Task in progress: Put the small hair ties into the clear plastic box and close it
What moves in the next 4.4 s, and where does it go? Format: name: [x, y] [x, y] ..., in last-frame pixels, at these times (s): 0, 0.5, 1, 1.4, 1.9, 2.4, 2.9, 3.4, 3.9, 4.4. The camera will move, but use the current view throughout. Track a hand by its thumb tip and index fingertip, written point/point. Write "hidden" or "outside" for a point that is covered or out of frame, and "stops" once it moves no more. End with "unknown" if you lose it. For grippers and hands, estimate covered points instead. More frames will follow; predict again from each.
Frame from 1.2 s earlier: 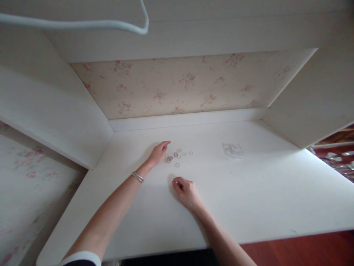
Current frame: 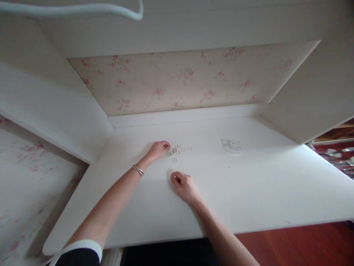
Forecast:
left hand: [170, 147]/[171, 147] [165, 147]/[167, 146] [176, 157]/[180, 156] [175, 157]/[177, 152] [174, 153]/[176, 151] [173, 155]/[177, 155] [174, 152]/[175, 149] [163, 155]/[165, 153] [171, 155]/[173, 150] [170, 150]/[171, 150]

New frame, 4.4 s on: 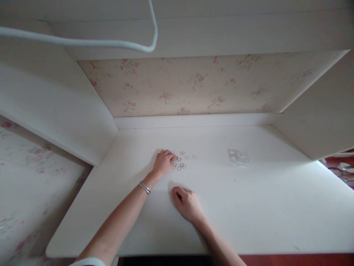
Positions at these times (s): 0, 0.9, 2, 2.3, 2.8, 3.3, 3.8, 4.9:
left hand: [175, 158]/[176, 158] [167, 160]/[170, 159] [162, 182]/[160, 187] [162, 183]/[159, 189] [162, 184]/[160, 189] [162, 183]/[160, 188] [161, 182]/[160, 186] [165, 168]/[166, 163]
right hand: [175, 192]/[172, 195] [180, 198]/[176, 202] [171, 200]/[169, 202] [188, 182]/[186, 184] [229, 157]/[236, 153] [203, 165]/[202, 165] [173, 169]/[172, 172] [180, 186]/[177, 188]

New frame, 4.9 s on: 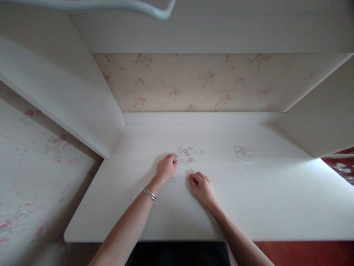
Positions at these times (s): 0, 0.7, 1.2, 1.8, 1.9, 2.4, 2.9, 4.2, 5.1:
small yellow hair tie: hidden [177, 155] [177, 155] [174, 164] [173, 166] [170, 176] [169, 177] hidden hidden
small yellow hair tie: [173, 154] [173, 154] [173, 154] [173, 154] [173, 154] [173, 154] [173, 154] [172, 154] [175, 176]
left hand: [177, 161]/[176, 157] [173, 180]/[175, 182] [174, 183]/[176, 183] [172, 181]/[173, 184] [172, 179]/[173, 181] [168, 178]/[170, 179] [168, 179]/[171, 179] [173, 157]/[174, 158] [174, 178]/[177, 178]
right hand: [192, 178]/[189, 179] [191, 178]/[188, 180] [190, 176]/[187, 177] [177, 158]/[177, 162] [178, 161]/[177, 164] [175, 178]/[174, 179] [172, 179]/[171, 179] [192, 182]/[189, 184] [188, 184]/[186, 186]

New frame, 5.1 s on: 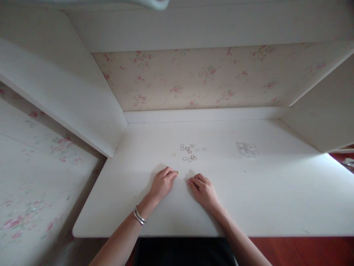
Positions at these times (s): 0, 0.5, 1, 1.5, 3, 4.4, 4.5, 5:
small yellow hair tie: [174, 154] [174, 154] [173, 156] [175, 173] stops
small blue-green hair tie: [185, 158] [185, 158] [185, 158] [185, 158] [181, 172] [182, 172] [182, 172] hidden
small blue-green hair tie: [190, 160] [190, 160] [190, 160] [190, 160] [190, 160] [185, 164] [183, 170] [182, 173]
left hand: [176, 176]/[179, 176] [175, 176]/[178, 172] [165, 169]/[166, 164] [166, 169]/[168, 166] [167, 171]/[169, 167] [185, 164]/[186, 167] [184, 168]/[185, 170] [183, 172]/[183, 176]
right hand: [191, 181]/[188, 183] [189, 179]/[186, 178] [175, 160]/[174, 159] [180, 173]/[177, 174] [183, 173]/[180, 174] [200, 178]/[197, 180] stops

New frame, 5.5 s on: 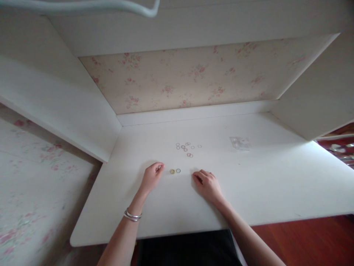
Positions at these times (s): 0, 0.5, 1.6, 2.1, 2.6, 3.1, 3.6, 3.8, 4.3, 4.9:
small pink hair tie: [191, 156] [191, 156] [191, 156] [191, 157] [192, 163] [181, 170] [181, 170] [181, 170] hidden hidden
small pink hair tie: [189, 154] [189, 154] [189, 154] [189, 154] [191, 162] stops
left hand: [164, 166]/[165, 166] [163, 168]/[164, 169] [162, 168]/[163, 169] [162, 168]/[164, 169] [162, 168]/[164, 169] [162, 169]/[164, 169] [163, 169]/[164, 169] [163, 168]/[164, 169] [184, 168]/[185, 169] [191, 164]/[192, 166]
right hand: [196, 176]/[193, 177] [192, 173]/[190, 174] [184, 172]/[181, 173] [193, 160]/[190, 158] [193, 164]/[191, 165] [184, 171]/[181, 172] [185, 171]/[181, 172] [192, 168]/[189, 168] [203, 167]/[200, 169] [205, 166]/[202, 168]

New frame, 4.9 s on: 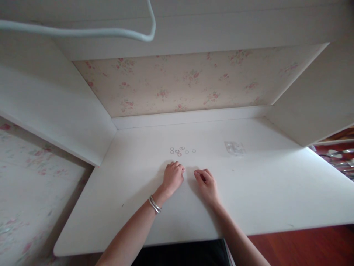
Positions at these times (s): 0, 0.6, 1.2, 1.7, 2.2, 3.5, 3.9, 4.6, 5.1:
small pink hair tie: [184, 170] [176, 176] [176, 176] [175, 175] [175, 175] hidden hidden hidden hidden
small pink hair tie: hidden hidden hidden [177, 154] [177, 154] [174, 176] [175, 175] [175, 175] hidden
small pink hair tie: hidden hidden hidden hidden hidden [179, 156] [179, 156] [181, 157] [175, 175]
left hand: [184, 169]/[184, 171] [176, 176]/[178, 178] [174, 175]/[176, 176] [152, 170]/[154, 170] [150, 172]/[152, 171] [151, 172]/[153, 173] [158, 169]/[160, 170] [181, 159]/[181, 160] [175, 173]/[177, 175]
right hand: [197, 173]/[194, 174] [196, 173]/[193, 174] [195, 173]/[192, 174] [189, 173]/[188, 174] [178, 157]/[177, 156] [177, 179]/[172, 178] [184, 179]/[180, 178] [191, 177]/[187, 177] [189, 177]/[185, 177]

